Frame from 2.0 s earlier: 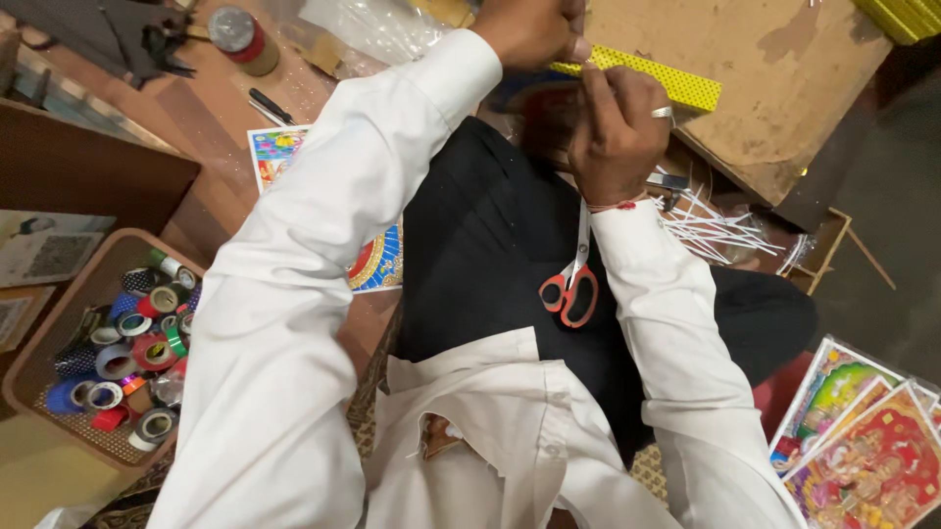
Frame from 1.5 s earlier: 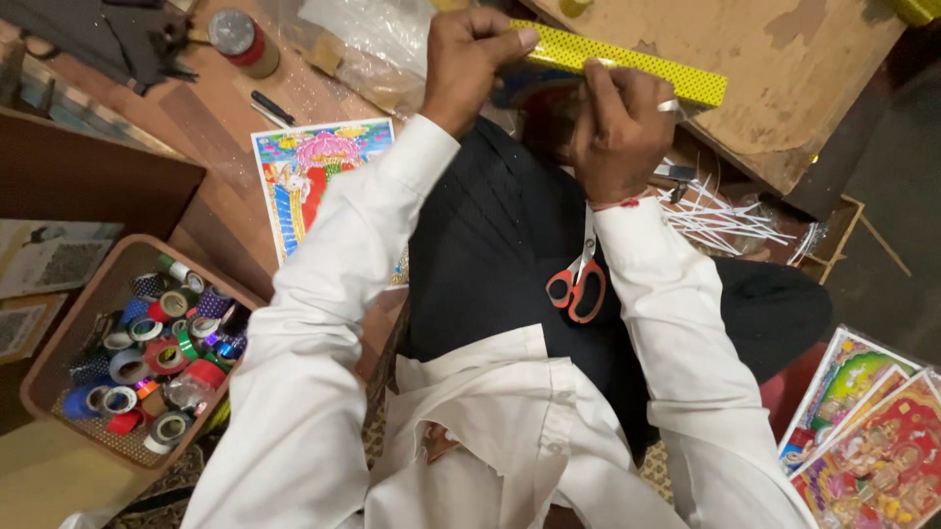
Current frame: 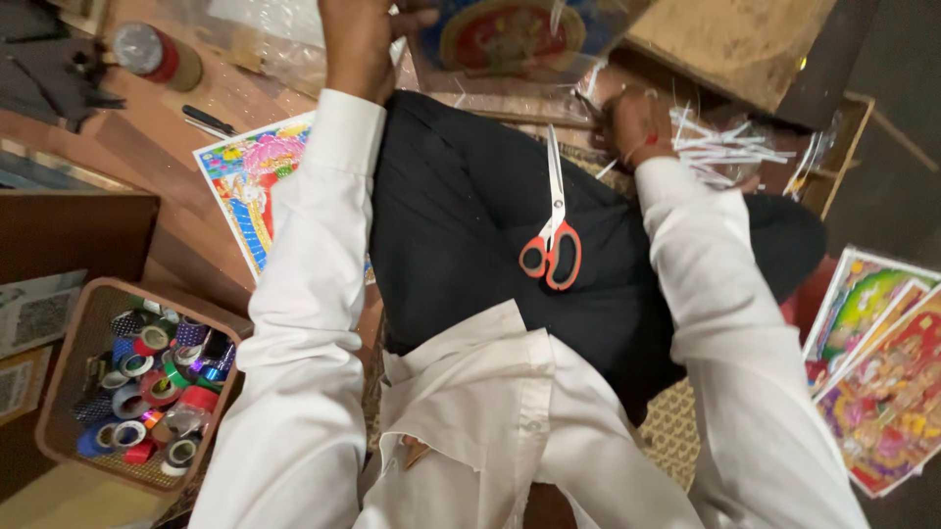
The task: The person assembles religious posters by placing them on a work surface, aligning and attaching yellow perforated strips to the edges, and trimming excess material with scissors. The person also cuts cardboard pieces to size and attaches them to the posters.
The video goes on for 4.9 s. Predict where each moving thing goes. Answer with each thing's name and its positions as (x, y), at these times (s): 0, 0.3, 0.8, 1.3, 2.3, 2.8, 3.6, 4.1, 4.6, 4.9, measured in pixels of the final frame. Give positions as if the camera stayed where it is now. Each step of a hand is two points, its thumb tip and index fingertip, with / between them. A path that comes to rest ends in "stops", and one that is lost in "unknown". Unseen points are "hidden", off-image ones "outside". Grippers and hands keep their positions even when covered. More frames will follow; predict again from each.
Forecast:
framed poster with yellow dotted edge: (522, 32) (530, 18) (527, 28) (527, 29) (523, 44) (525, 62) (523, 66) (521, 74) (523, 70) (525, 49)
metal stapler: (591, 109) (627, 117) (564, 100) (561, 87) (566, 77) (528, 145) (520, 144) (513, 148) (699, 123) (639, 142)
left hand: outside outside (427, 7)/(424, 22) (429, 13)/(429, 24) (435, 27)/(433, 46) (437, 40)/(433, 69) (441, 49)/(432, 79) (439, 57)/(433, 81) (432, 53)/(431, 71) (430, 27)/(428, 44)
right hand: (592, 124)/(600, 107) (620, 133)/(627, 104) (570, 130)/(584, 67) (563, 110)/(569, 37) (557, 92)/(572, 6) (524, 146)/(550, 68) (521, 147)/(548, 62) (511, 141)/(559, 48) (704, 90)/(773, 59) (662, 109)/(658, 102)

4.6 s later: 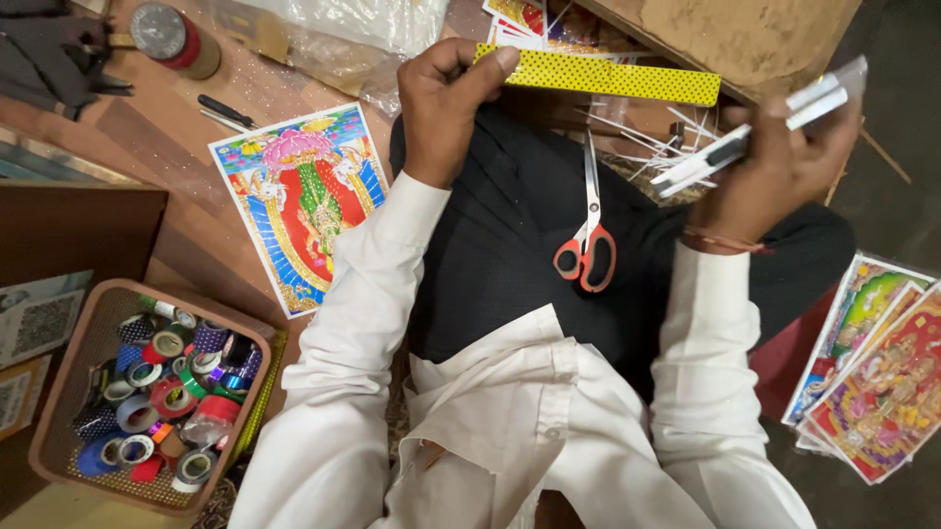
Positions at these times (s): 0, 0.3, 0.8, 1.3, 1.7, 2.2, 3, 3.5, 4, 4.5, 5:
framed poster with yellow dotted edge: (595, 76) (597, 56) (596, 41) (598, 35) (552, 32) (577, 39) (583, 53) (580, 57) (586, 63) (580, 98) (571, 113)
metal stapler: (753, 135) (663, 150) (672, 122) hidden hidden hidden hidden hidden hidden hidden (682, 85)
small yellow dotted tape scrap: hidden hidden hidden hidden hidden outside outside (582, 2) (586, 13) (580, 70) (553, 113)
left hand: (505, 55)/(498, 73) (504, 29)/(496, 45) (494, 9)/(480, 29) (503, 13)/(494, 29) outside/(501, 21) outside/(503, 29) (503, 12)/outside outside (569, 5)/(556, 0) (569, 55)/(555, 60) (554, 103)/(542, 98)
right hand: (757, 104)/(822, 78) (686, 120)/(682, 113) (684, 101)/(678, 103) (666, 38)/(701, 4) (592, 9)/(594, 15) outside (568, 53)/outside (577, 50)/(586, 6) (594, 37)/outside (616, 115)/(629, 99) (608, 133)/(618, 119)

